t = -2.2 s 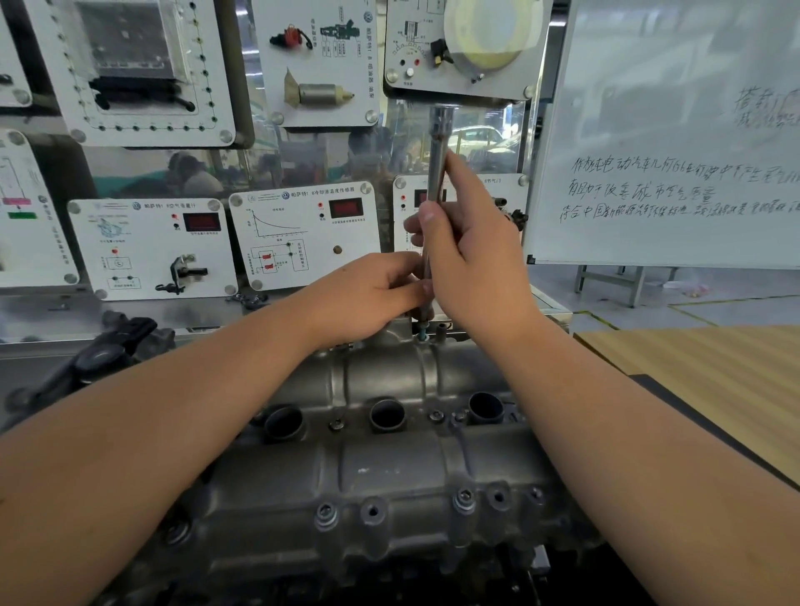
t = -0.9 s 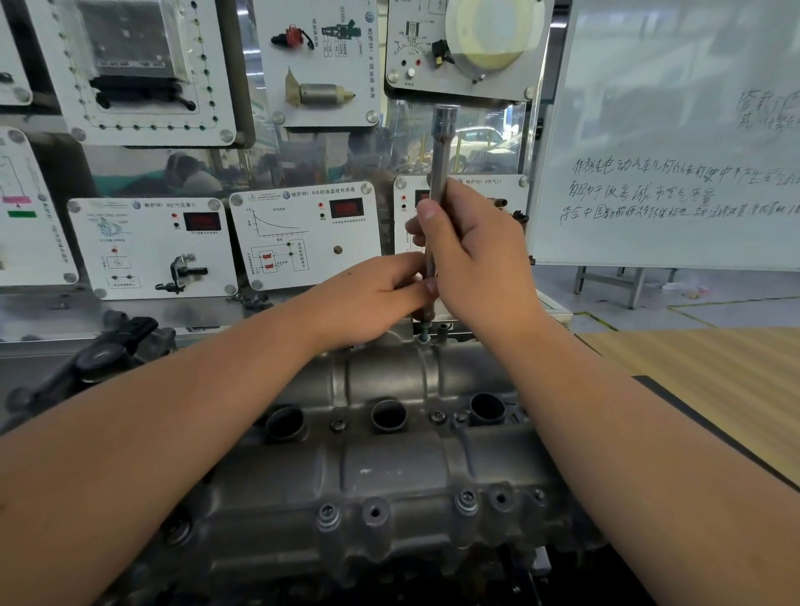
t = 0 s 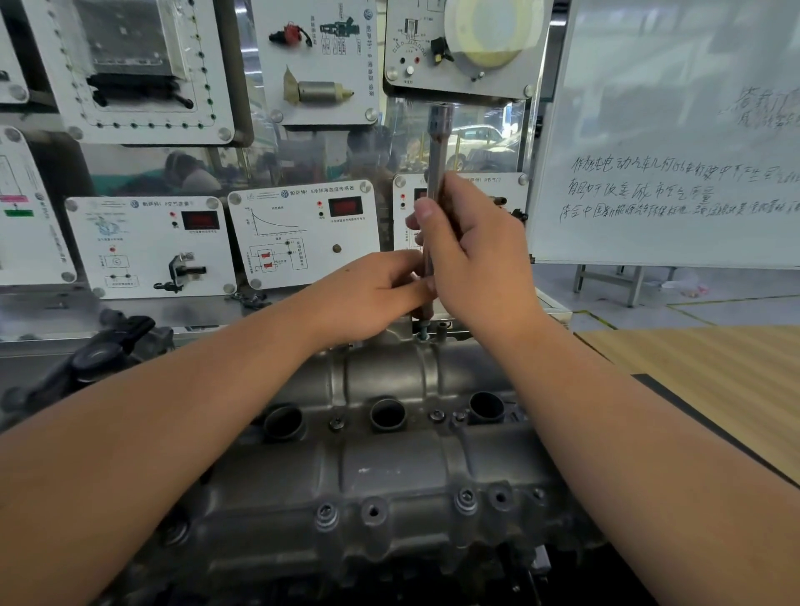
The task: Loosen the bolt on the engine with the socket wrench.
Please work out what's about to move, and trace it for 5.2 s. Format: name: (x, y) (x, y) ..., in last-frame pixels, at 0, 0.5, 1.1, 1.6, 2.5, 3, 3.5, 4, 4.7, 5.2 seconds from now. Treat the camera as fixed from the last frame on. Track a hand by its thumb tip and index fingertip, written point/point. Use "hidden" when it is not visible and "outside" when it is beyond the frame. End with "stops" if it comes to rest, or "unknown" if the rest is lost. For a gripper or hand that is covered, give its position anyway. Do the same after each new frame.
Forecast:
right hand: (430, 200)/(421, 208) (436, 197)/(424, 180) (418, 200)/(441, 155) (415, 201)/(430, 161) (418, 203)/(432, 162) (416, 201)/(434, 169) (415, 204)/(422, 199) (415, 205)/(420, 180) (426, 197)/(447, 144) (424, 196)/(432, 159)

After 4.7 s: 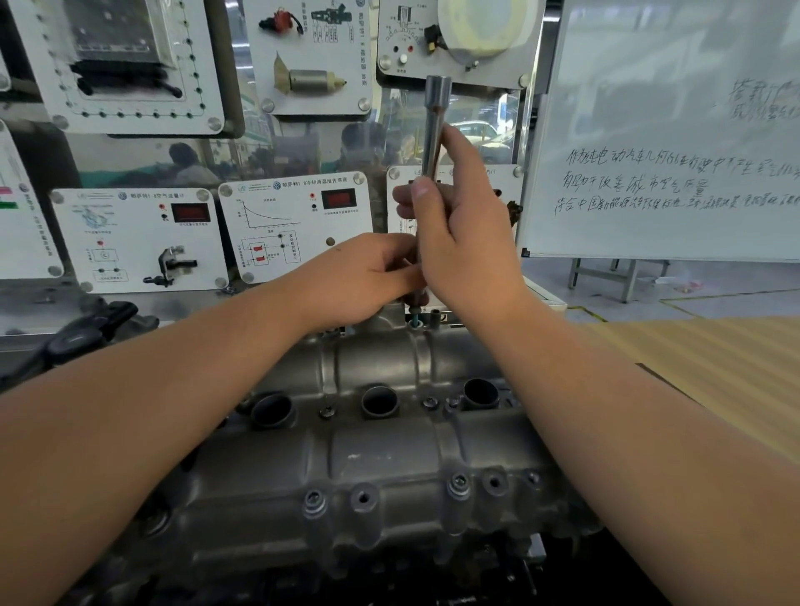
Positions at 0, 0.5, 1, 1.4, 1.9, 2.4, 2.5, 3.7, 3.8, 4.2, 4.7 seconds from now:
right hand: (418, 178)/(439, 124) (416, 176)/(424, 139) (409, 179)/(415, 144) (413, 174)/(433, 124) (409, 178)/(414, 156) (415, 182)/(409, 181) (425, 178)/(414, 167) (414, 178)/(418, 169) (422, 175)/(418, 182) (409, 178)/(421, 149) (404, 183)/(412, 156)

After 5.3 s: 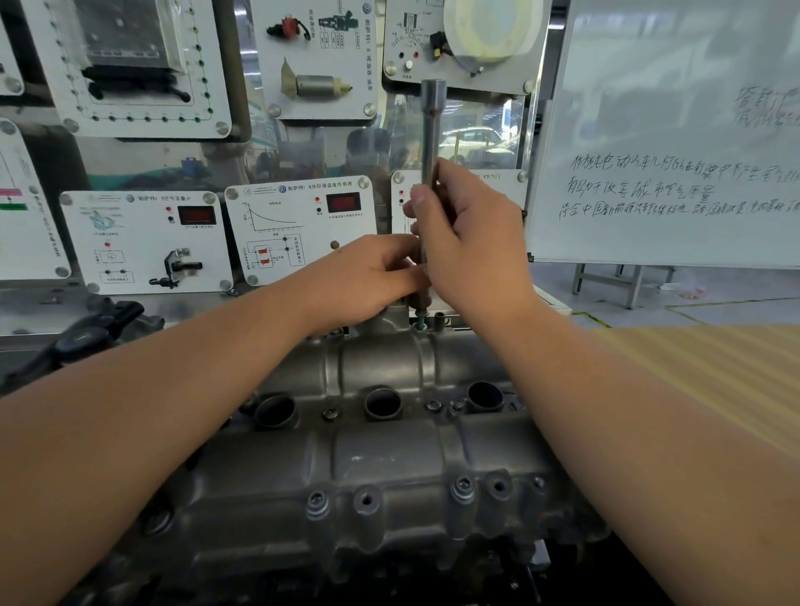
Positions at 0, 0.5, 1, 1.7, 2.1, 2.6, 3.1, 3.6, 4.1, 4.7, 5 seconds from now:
right hand: (425, 186)/(420, 197) (431, 182)/(420, 179) (433, 175)/(440, 134) (421, 181)/(417, 183) (416, 178)/(426, 149) (425, 179)/(420, 187) (436, 175)/(436, 144) (438, 176)/(449, 135) (423, 176)/(438, 134) (423, 181)/(425, 183) (414, 182)/(438, 140)

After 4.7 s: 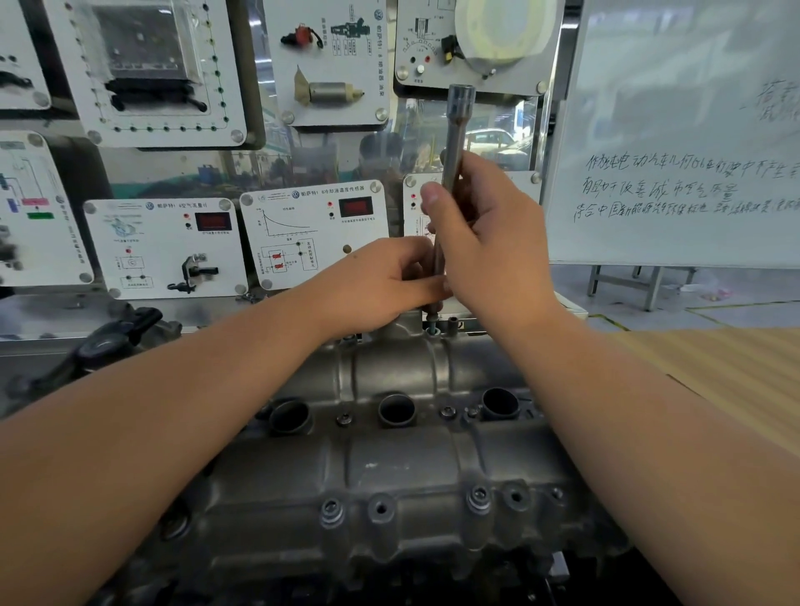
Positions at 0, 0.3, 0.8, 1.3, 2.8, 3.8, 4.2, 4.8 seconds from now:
right hand: (436, 185)/(438, 187) (427, 187)/(451, 144) (431, 184)/(442, 155) (436, 182)/(434, 180) (441, 185)/(434, 182) (442, 185)/(435, 200) (437, 185)/(431, 200) (441, 182)/(430, 169)

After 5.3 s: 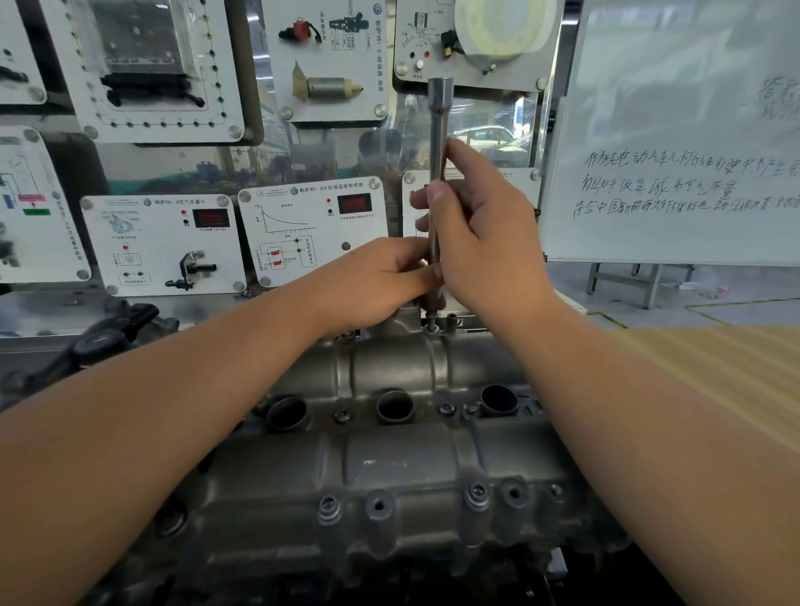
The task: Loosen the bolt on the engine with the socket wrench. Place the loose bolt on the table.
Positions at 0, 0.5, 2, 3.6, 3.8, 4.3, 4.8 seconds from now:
long silver socket wrench: (436, 196) (414, 180) hidden hidden hidden (302, 186) (327, 206)
left hand: (448, 265)/(451, 274) (437, 241)/(436, 266) unknown
right hand: (439, 183)/(438, 140) (451, 166)/(427, 156) unknown

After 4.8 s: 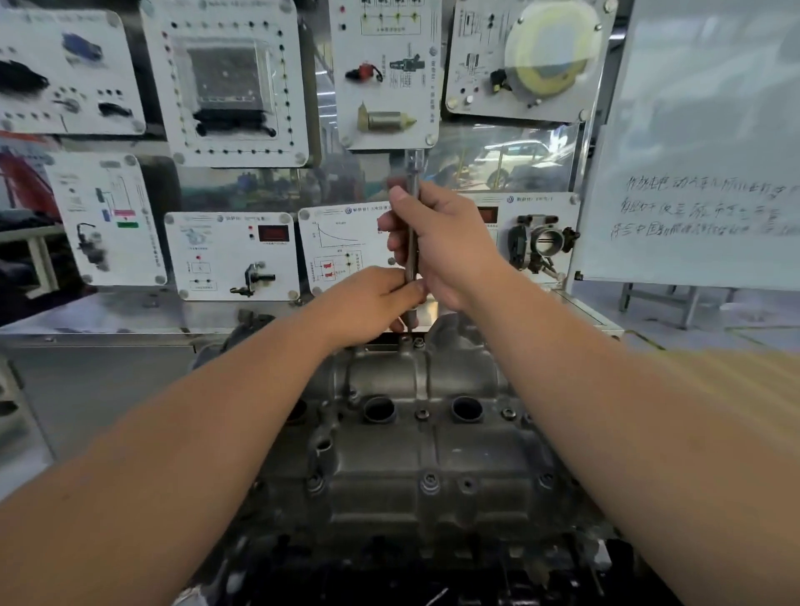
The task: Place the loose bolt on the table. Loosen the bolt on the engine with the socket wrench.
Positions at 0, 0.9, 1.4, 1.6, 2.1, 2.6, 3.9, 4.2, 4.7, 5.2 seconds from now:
left hand: (423, 281)/(419, 307) (433, 292)/(417, 320) (430, 292)/(405, 327) (433, 293)/(406, 326) (432, 295)/(410, 327) (432, 301)/(413, 322) (438, 306)/(428, 303) (436, 300)/(431, 308) (428, 304)/(424, 303) (433, 307)/(424, 307)
right hand: (395, 194)/(387, 194) (399, 209)/(391, 202) (400, 210)/(392, 203) (401, 211)/(391, 206) (395, 219)/(385, 219) (409, 222)/(412, 234) (399, 223)/(417, 210) (415, 216)/(411, 222) (401, 218)/(413, 218) (400, 219)/(419, 218)

